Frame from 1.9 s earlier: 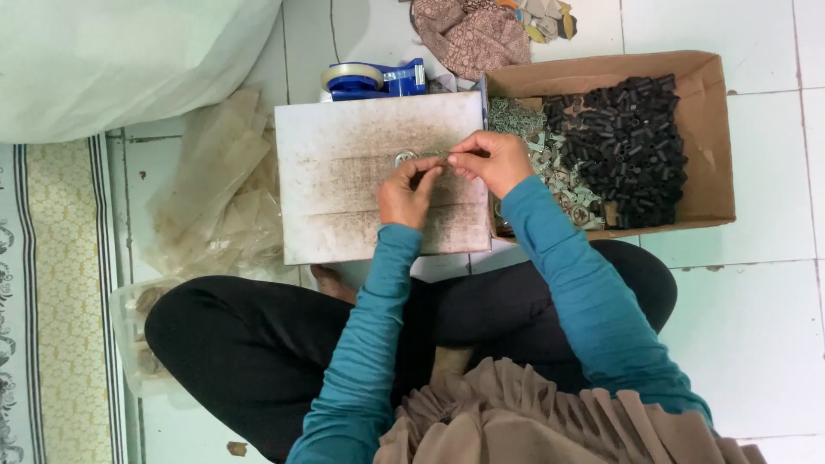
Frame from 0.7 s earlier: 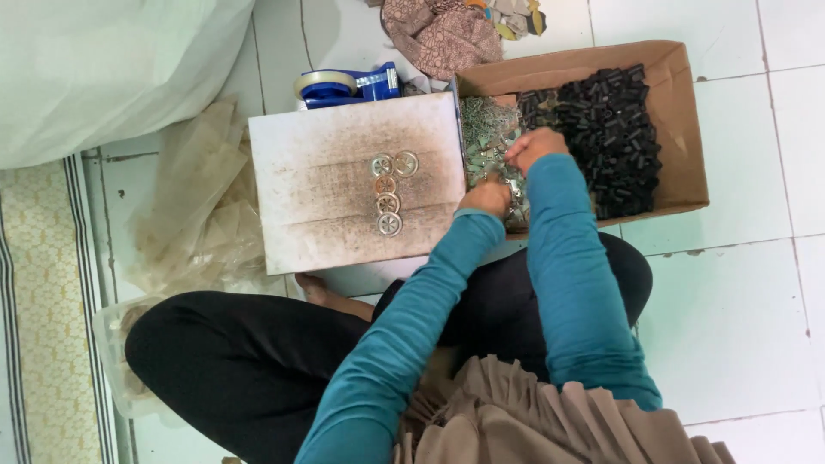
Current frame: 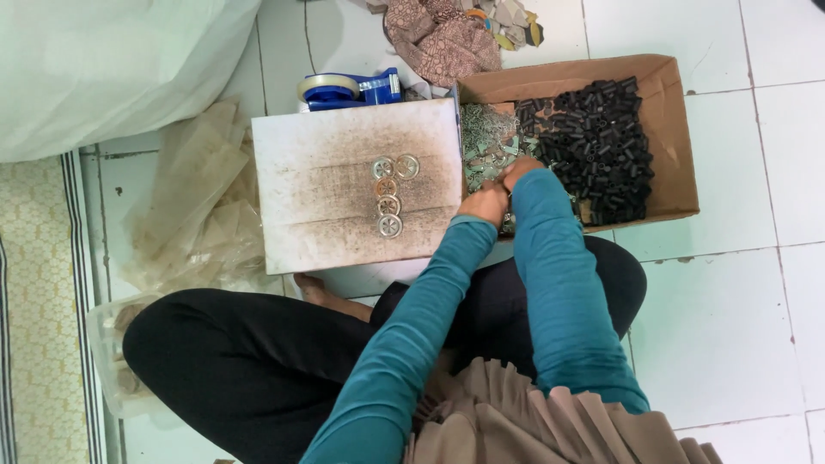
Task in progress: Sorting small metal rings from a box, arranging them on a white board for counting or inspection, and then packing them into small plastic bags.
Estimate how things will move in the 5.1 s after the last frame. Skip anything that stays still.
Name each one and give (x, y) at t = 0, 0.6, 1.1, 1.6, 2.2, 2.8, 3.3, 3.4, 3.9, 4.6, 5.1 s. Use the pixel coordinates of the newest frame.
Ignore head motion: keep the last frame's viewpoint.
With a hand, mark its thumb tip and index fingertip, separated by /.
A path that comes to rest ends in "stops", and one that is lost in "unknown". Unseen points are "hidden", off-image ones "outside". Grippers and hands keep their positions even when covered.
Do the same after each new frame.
silver-rimmed metal ring: hidden hidden (416, 200) (418, 193) (421, 212) (419, 219) stops
silver-rimmed metal ring: hidden hidden hidden hidden hidden hidden hidden hidden hidden (511, 194) (426, 242)
left hand: (494, 202)/(496, 198) (418, 198)/(416, 195) (405, 201)/(400, 192) (407, 198)/(403, 187) (410, 212)/(403, 208) (409, 208)/(403, 201) (510, 192)/(515, 185) (507, 218)/(511, 215) (502, 219)/(507, 224) (511, 198)/(512, 177) (426, 246)/(422, 232)
right hand: (506, 180)/(508, 179) (420, 195)/(418, 185) (419, 187)/(415, 180) (423, 182)/(420, 177) (425, 202)/(423, 200) (439, 191)/(440, 187) (547, 192)/(546, 182) (542, 209)/(537, 200) (534, 212)/(537, 203) (522, 204)/(514, 183) (428, 240)/(425, 234)

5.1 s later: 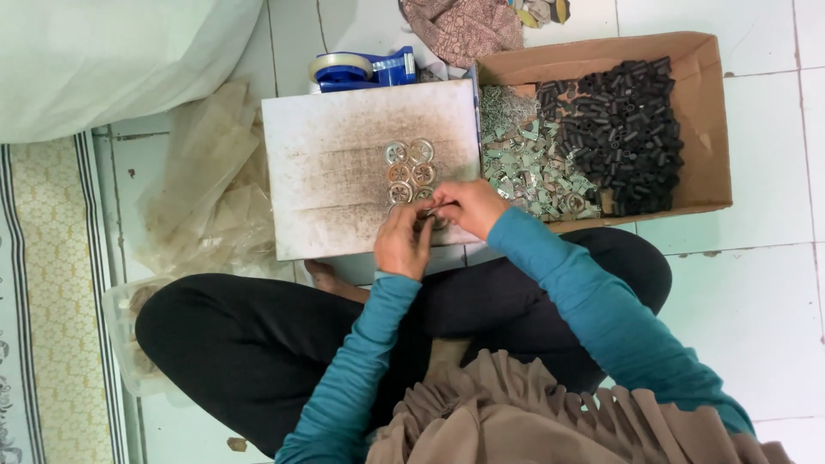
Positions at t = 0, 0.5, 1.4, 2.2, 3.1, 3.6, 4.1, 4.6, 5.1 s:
silver metal ring: hidden hidden hidden hidden hidden (593, 170) (454, 208) (417, 228) (414, 228)
left hand: (434, 219)/(431, 204) (419, 220)/(416, 204) (549, 220)/(555, 206) (551, 225)/(548, 217) (529, 175)/(541, 165) (529, 179)/(546, 171) (443, 210)/(441, 200) (421, 230)/(412, 217) (362, 194)/(357, 180)
right hand: (437, 214)/(434, 207) (423, 211)/(421, 205) (583, 210)/(585, 193) (571, 218)/(573, 203) (565, 199)/(565, 190) (601, 166)/(601, 156) (466, 198)/(460, 191) (424, 217)/(421, 211) (396, 202)/(394, 196)

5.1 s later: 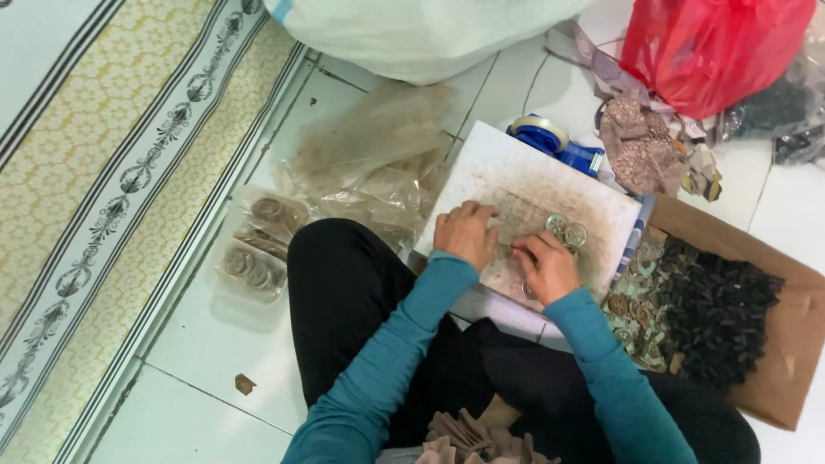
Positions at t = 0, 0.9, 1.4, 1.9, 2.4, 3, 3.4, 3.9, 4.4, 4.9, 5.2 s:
silver-rimmed brown metal ring: (575, 235) (575, 235) (575, 235) (575, 235) (575, 235) (565, 228) (559, 224) (586, 215) (589, 217) (549, 205) hidden
small clear plastic bag: hidden (410, 174) (442, 180) (506, 202) (503, 221) (529, 232) (568, 232) (531, 223) (519, 225) (532, 227) (535, 228)
left hand: (497, 229)/(495, 215) (396, 160)/(398, 160) (412, 176)/(430, 171) (465, 176)/(487, 171) (551, 252)/(555, 235) (524, 249)/(535, 227) (548, 208)/(565, 209) (521, 200)/(540, 204) (511, 203)/(527, 196) (520, 200)/(547, 192) (538, 203)/(563, 211)
right hand: (512, 251)/(513, 244) (420, 162)/(421, 153) (477, 160)/(487, 120) (539, 206)/(541, 198) (520, 270)/(534, 266) (565, 235)/(570, 231) (557, 227)/(563, 213) (592, 218)/(603, 209) (594, 221)/(607, 211) (547, 212)/(551, 201) (540, 213)/(545, 201)

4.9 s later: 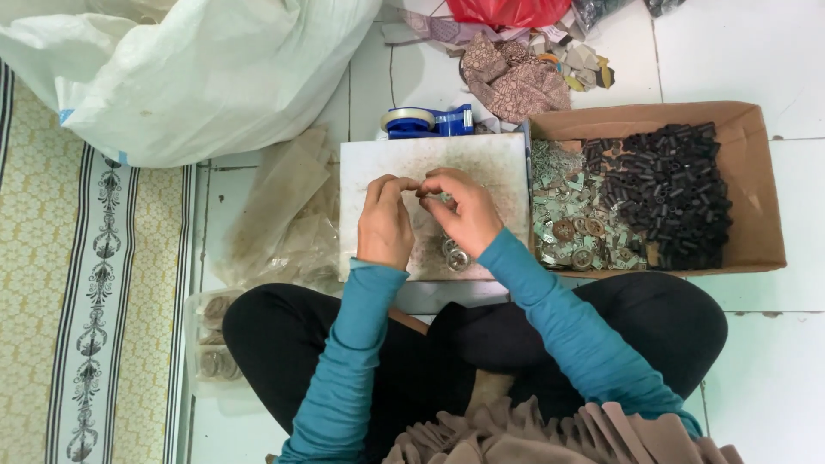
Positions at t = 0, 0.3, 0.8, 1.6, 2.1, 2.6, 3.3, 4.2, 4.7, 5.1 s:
silver metal ring with star cutout: hidden hidden hidden (453, 193) (470, 160) (381, 202) hidden hidden hidden hidden
copper-centred metal ring: (474, 215) (474, 215) (474, 215) (474, 215) (474, 215) (474, 215) (474, 215) (465, 174) hidden hidden
small clear plastic bag: (418, 219) (414, 222) (400, 226) (397, 223) (404, 225) (390, 229) (402, 204) (401, 181) (368, 195) (388, 199)
left hand: (396, 202)/(413, 184) (392, 204)/(411, 200) (358, 213)/(380, 209) (353, 206)/(366, 182) (370, 195)/(373, 185) (367, 193)/(370, 185) (365, 208)/(383, 172) (367, 189)/(375, 160) (328, 189)/(337, 160) (349, 198)/(352, 170)
right hand: (423, 200)/(419, 190) (424, 202)/(420, 191) (416, 190)/(401, 195) (468, 183)/(444, 181) (481, 155)/(487, 144) (396, 196)/(383, 187) (456, 158)/(452, 137) (468, 179)/(476, 157) (378, 197)/(367, 187) (420, 165)/(408, 133)

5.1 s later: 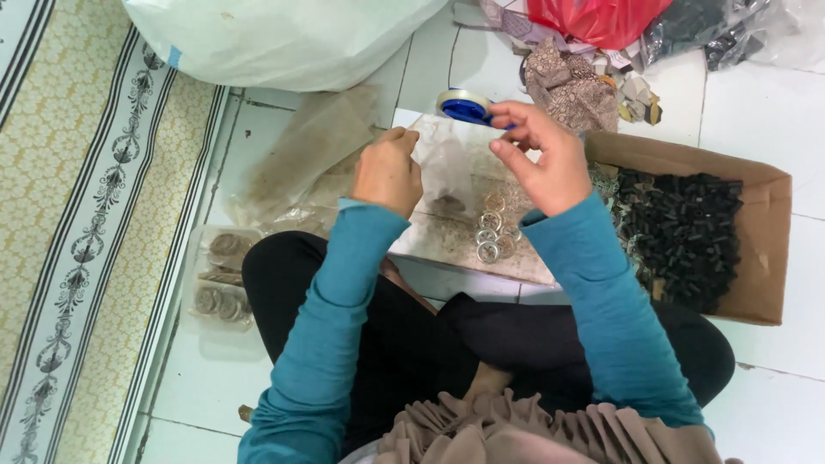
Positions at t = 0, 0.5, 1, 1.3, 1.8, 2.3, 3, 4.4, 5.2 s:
copper metal ring with star cutout: (494, 204) (494, 198) (498, 197) (506, 190) (504, 187) (501, 156) hidden hidden hidden
small clear plastic bag: (445, 171) (444, 162) (452, 162) (464, 164) (461, 175) (459, 168) (437, 163) (407, 164) (450, 161)
left hand: (408, 160)/(416, 133) (413, 162)/(423, 133) (420, 162)/(433, 132) (427, 161)/(442, 130) (426, 174)/(440, 143) (430, 166)/(441, 135) (403, 161)/(414, 132) (367, 156)/(382, 123) (415, 159)/(433, 123)
right hand: (495, 143)/(496, 108) (499, 205)/(489, 187) (499, 209)/(492, 186) (506, 203)/(512, 186) (501, 200)/(507, 175) (502, 163)/(525, 134) (495, 203)/(492, 188) (470, 135)/(465, 122) (520, 229)/(523, 213)

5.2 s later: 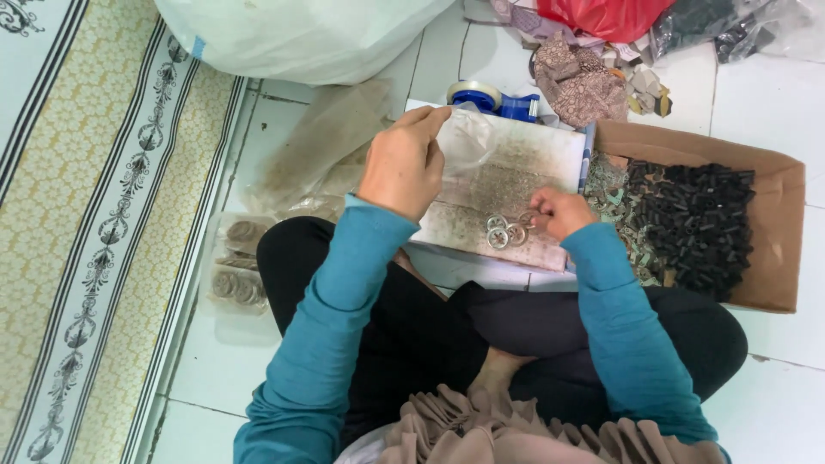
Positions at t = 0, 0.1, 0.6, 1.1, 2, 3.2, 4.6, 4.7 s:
silver metal ring: (496, 226) (496, 226) (496, 226) (496, 226) (517, 202) hidden hidden hidden
left hand: (430, 143)/(448, 107) (429, 152)/(441, 119) (456, 147)/(470, 113) (440, 143)/(452, 111) (436, 141)/(452, 111) (438, 134)/(454, 103) stops
right hand: (530, 223)/(534, 207) (539, 209)/(542, 195) (494, 142)/(486, 132) (517, 203)/(517, 187) (520, 207)/(527, 193) (514, 238)/(518, 226) (494, 226)/(497, 206) (494, 225)/(497, 211)

